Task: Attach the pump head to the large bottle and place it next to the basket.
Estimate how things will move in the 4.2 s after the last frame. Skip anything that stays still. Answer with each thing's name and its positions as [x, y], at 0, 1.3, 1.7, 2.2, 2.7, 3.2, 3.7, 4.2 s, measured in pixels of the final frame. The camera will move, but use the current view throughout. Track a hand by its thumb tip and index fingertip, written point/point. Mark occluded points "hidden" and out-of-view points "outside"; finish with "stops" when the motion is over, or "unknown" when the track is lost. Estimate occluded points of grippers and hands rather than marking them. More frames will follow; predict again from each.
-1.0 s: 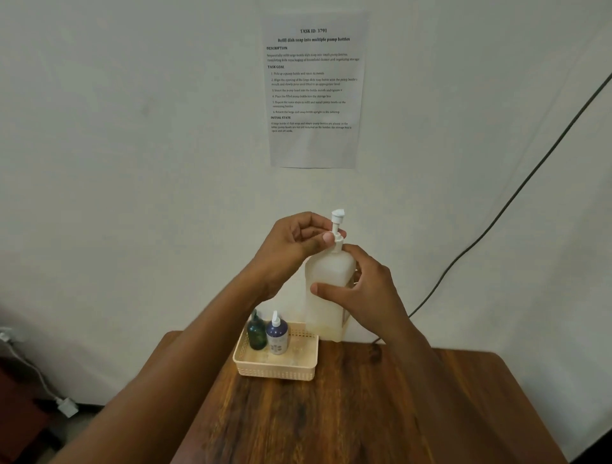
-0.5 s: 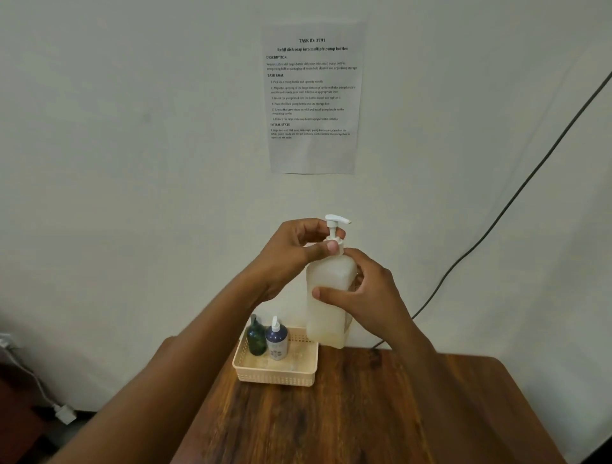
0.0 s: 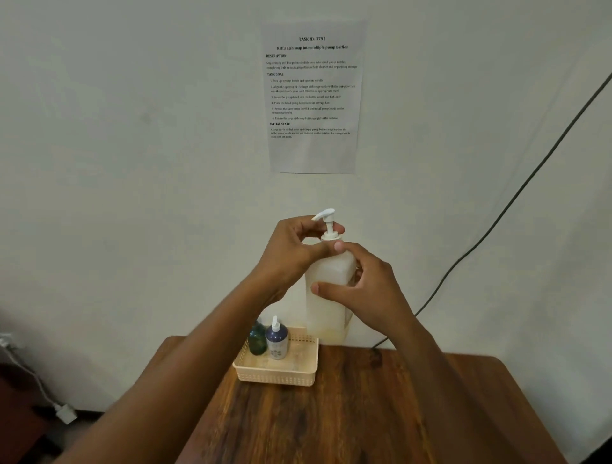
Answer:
large translucent soap bottle: [330, 294] [340, 299] [340, 298] [354, 307] [369, 312] [359, 320] [356, 334] [355, 334]
white pump head: [329, 222] [340, 221] [340, 224] [358, 248] [375, 272] [364, 294] [362, 319] [360, 319]
left hand: [338, 242]/[340, 232] [335, 239]/[342, 230] [344, 247]/[346, 235] [351, 254]/[351, 237] [339, 300]/[325, 271] [331, 323]/[320, 296] [321, 337]/[313, 312] [322, 336]/[313, 310]
right hand: [314, 283]/[334, 243] [325, 290]/[338, 249] [319, 284]/[343, 247] [334, 295]/[364, 269] [351, 305]/[381, 288] [344, 318]/[370, 306] [344, 334]/[365, 327] [339, 336]/[364, 325]

